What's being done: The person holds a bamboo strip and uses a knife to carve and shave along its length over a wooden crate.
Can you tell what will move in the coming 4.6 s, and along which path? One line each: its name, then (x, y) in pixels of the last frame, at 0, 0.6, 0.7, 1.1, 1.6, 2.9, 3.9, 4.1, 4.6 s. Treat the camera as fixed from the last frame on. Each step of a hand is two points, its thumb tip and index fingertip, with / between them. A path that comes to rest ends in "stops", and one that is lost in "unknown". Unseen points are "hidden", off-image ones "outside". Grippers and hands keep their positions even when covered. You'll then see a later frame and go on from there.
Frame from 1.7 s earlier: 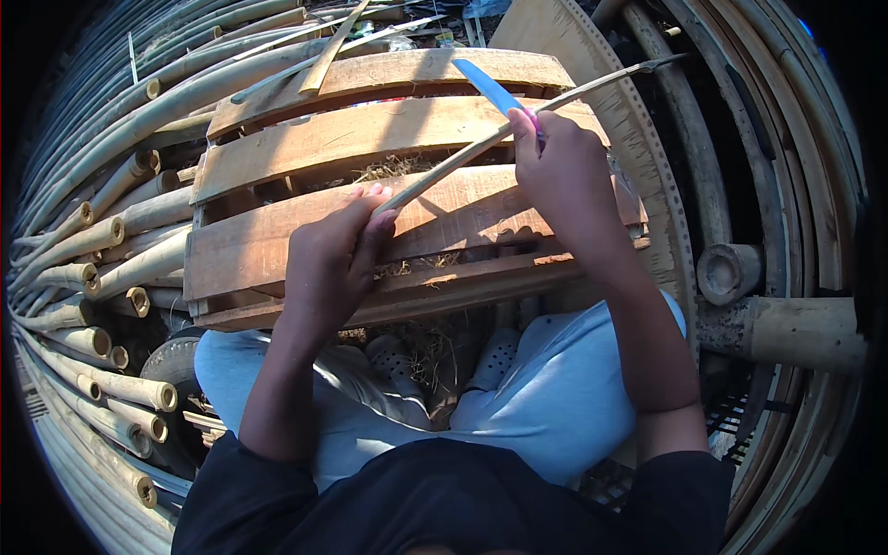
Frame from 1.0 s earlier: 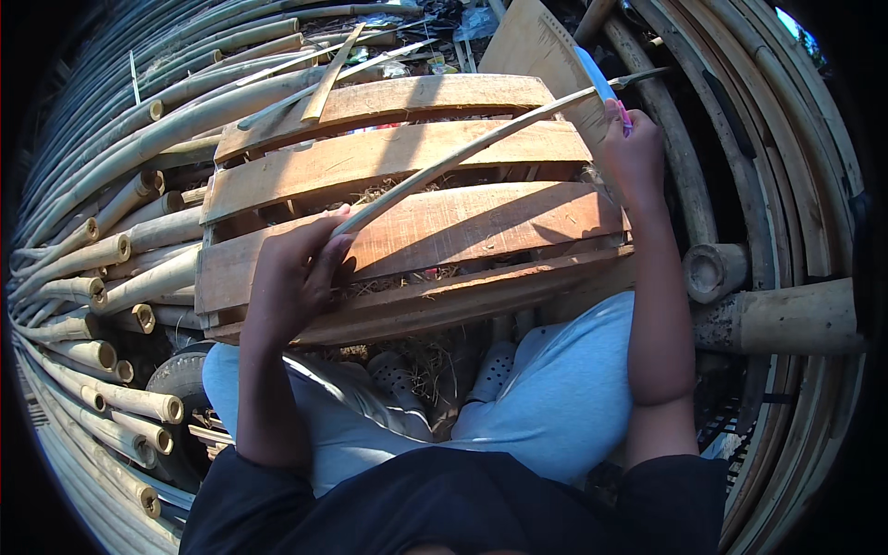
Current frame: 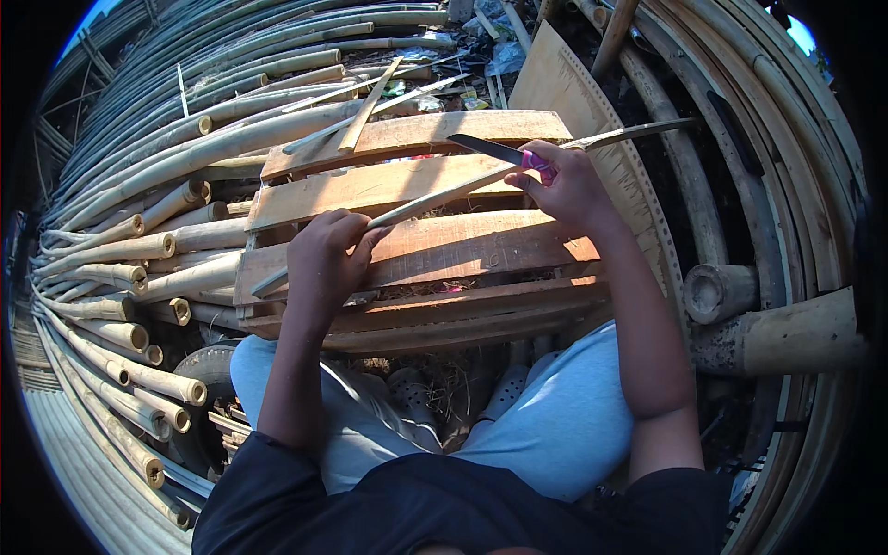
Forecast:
long thin bamboo strip: (465, 189) (485, 207) (490, 207) (485, 210) (476, 211) (467, 204) (471, 210) stops
knife with pink handle: (513, 157) (548, 157) (568, 152) (561, 160) (532, 173) (548, 152) (547, 158) (540, 161) (533, 163)
left hand: (381, 234)/(365, 229) (405, 261)/(393, 254) (406, 257)/(392, 255) (403, 260)/(388, 261) (404, 259)/(389, 258) (401, 252)/(386, 246) (401, 259)/(392, 254) stops
right hand: (518, 165)/(528, 164) (558, 162)/(565, 164) (566, 160)/(574, 161) (568, 165)/(575, 173) (552, 169)/(561, 181) (559, 160)/(567, 174) (536, 172)/(548, 199) (534, 178)/(546, 206) (518, 182)/(531, 211)

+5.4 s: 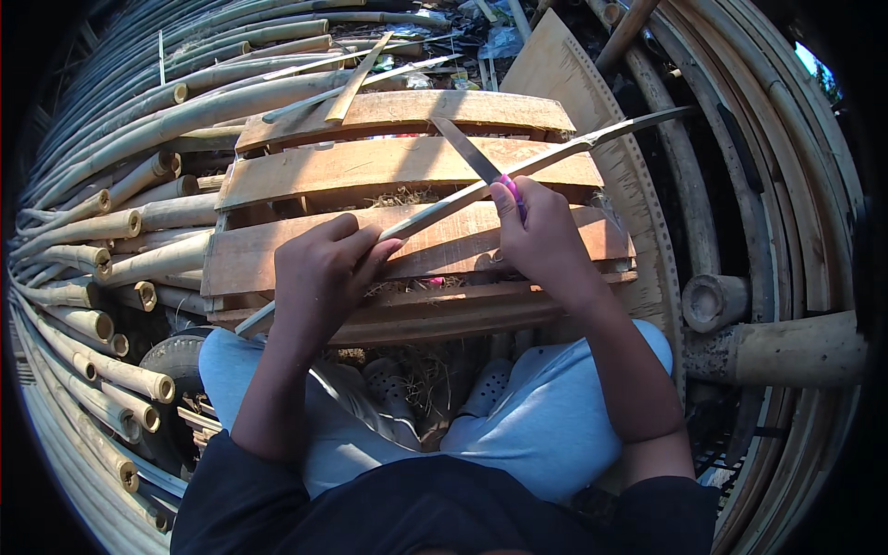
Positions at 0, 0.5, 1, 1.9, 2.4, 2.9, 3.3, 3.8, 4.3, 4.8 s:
knife with pink handle: (490, 172) (533, 162) (553, 154) (592, 144) (573, 152) (563, 148) (574, 143) (555, 146) (511, 166) (518, 163)
left hand: (393, 245)/(372, 247) (393, 247)/(374, 238) (388, 250)/(366, 241) (379, 256)/(356, 251) (371, 253)/(352, 244) (366, 250)/(349, 235) (365, 251)/(342, 244) (367, 250)/(350, 240) stops
right hand: (496, 187)/(507, 211) (540, 170)/(549, 162) (553, 166)/(563, 172) (576, 161)/(582, 166) (577, 159)/(585, 163) (568, 159)/(578, 160) (565, 157)/(572, 158) (565, 153)/(577, 178) (524, 161)/(540, 183) (530, 162)/(544, 189)

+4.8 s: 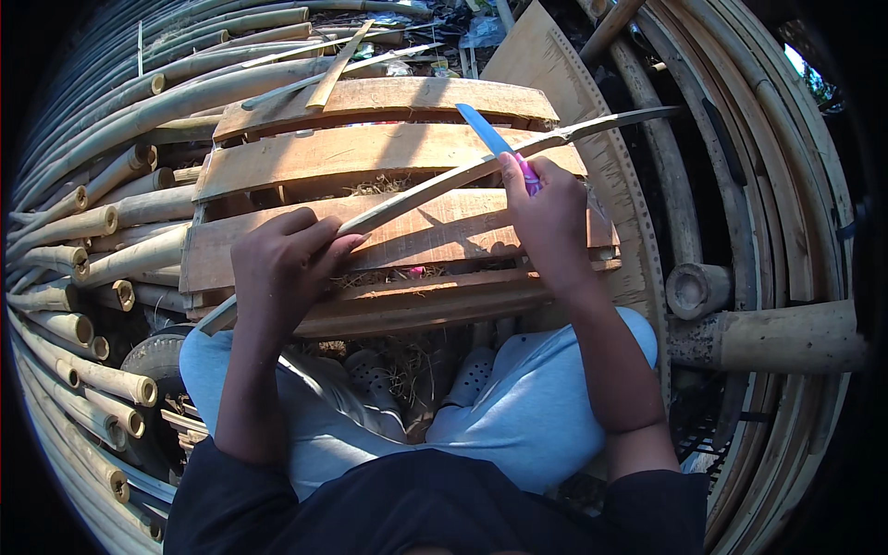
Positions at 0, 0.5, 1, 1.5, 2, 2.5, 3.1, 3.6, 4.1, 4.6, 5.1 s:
long thin bamboo strip: (444, 182) (441, 183) (438, 184) (433, 186) (432, 186) (433, 187) (435, 188) (431, 187) (431, 186) (449, 184) (436, 158)
knife with pink handle: (504, 150) (478, 156) (472, 162) (475, 158) (471, 158) (483, 149) (475, 175) (465, 168) (493, 148) (509, 129) (511, 118)
right hand: (517, 150)/(530, 177) (500, 150)/(515, 183) (486, 159)/(504, 194) (488, 161)/(502, 197) (485, 157)/(498, 195) (491, 154)/(502, 193) (482, 174)/(500, 213) (481, 168)/(496, 201) (488, 157)/(507, 198) (500, 140)/(514, 178) (530, 123)/(529, 135)

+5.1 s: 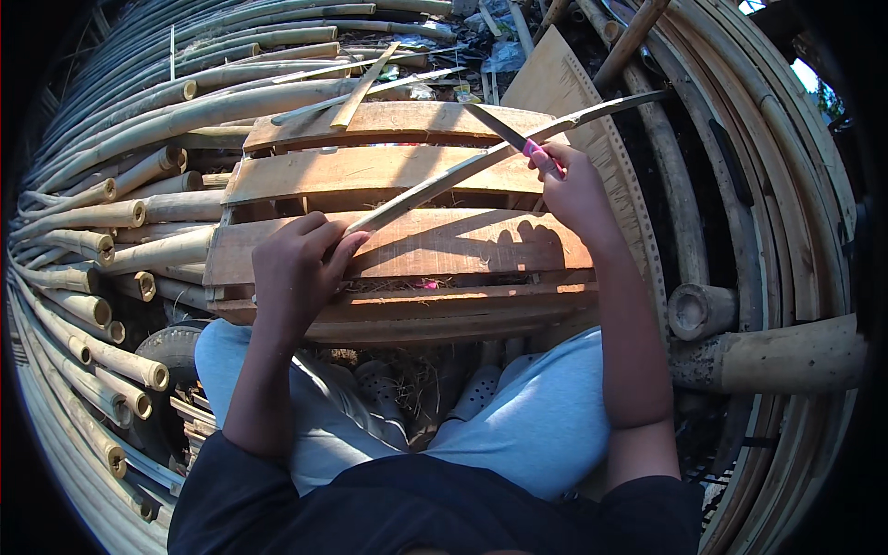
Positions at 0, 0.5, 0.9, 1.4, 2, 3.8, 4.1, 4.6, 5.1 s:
long thin bamboo strip: (447, 179) (449, 180) (446, 185) (447, 186) (444, 185) (429, 172) (394, 185) (355, 229) (366, 235)
knife with pink handle: (520, 143) (539, 134) (500, 159) (492, 157) (512, 141) (580, 137) (542, 136) (436, 196) (500, 158)
left hand: (361, 237)/(342, 234) (363, 240)/(342, 237) (364, 242)/(346, 236) (363, 241)/(342, 240) (368, 239)/(350, 233) (276, 252)/(269, 225) (216, 271)/(217, 249) (354, 262)/(347, 216) (361, 246)/(343, 242)
right hand: (538, 148)/(538, 160) (531, 147)/(538, 174) (516, 165)/(523, 200) (507, 159)/(513, 202) (499, 159)/(510, 201) (579, 149)/(596, 124) (551, 147)/(556, 134) (462, 200)/(460, 188) (505, 172)/(512, 165)

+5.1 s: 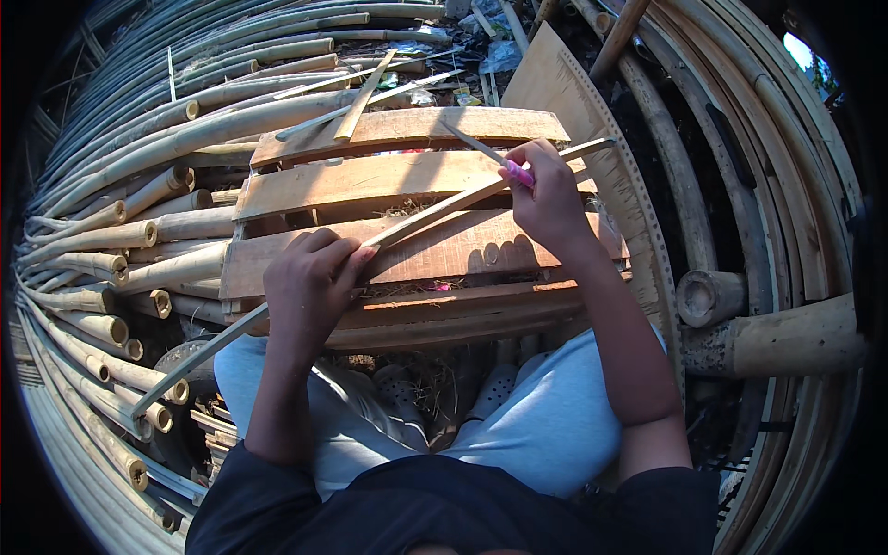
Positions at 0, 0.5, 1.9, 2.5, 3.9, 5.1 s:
long thin bamboo strip: (375, 243) (377, 243) (383, 236) (380, 239) (379, 233) (434, 256)
knife with pink handle: (499, 160) (531, 169) (512, 176) (469, 201) (595, 183) (580, 217)
left hand: (370, 254)/(353, 251) (374, 251)/(360, 246) (383, 246)/(365, 245) (388, 246)/(372, 240) (362, 254)/(352, 248) (423, 261)/(420, 252)
right hand: (506, 172)/(512, 166) (545, 174)/(549, 169) (504, 183)/(518, 206) (486, 200)/(499, 226) (598, 200)/(589, 203) (584, 229)/(585, 252)

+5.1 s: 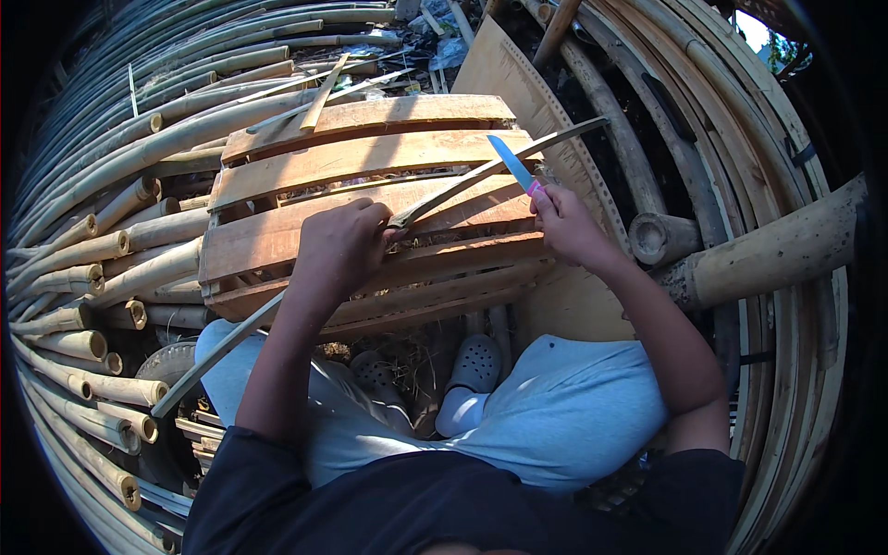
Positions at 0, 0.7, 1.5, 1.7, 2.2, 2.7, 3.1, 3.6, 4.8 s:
long thin bamboo strip: (395, 223) (395, 222) (373, 234) (374, 228) stops
knife with pink handle: (526, 179) (483, 186) (467, 190) (501, 166) (490, 168) (491, 165) (431, 207) (455, 197) (514, 155)
left hand: (386, 229)/(382, 221) (390, 232)/(378, 225) (361, 248)/(359, 237) (365, 243)/(358, 234) (366, 238)/(356, 235) (370, 238)/(360, 234) (370, 239)/(357, 238) stops
right hand: (531, 189)/(535, 211) (493, 191)/(500, 223) (479, 191)/(487, 221) (488, 183)/(495, 212) (481, 186)/(484, 214) (479, 186)/(484, 218) (453, 203)/(462, 229) (462, 198)/(465, 229) (504, 169)/(509, 198)

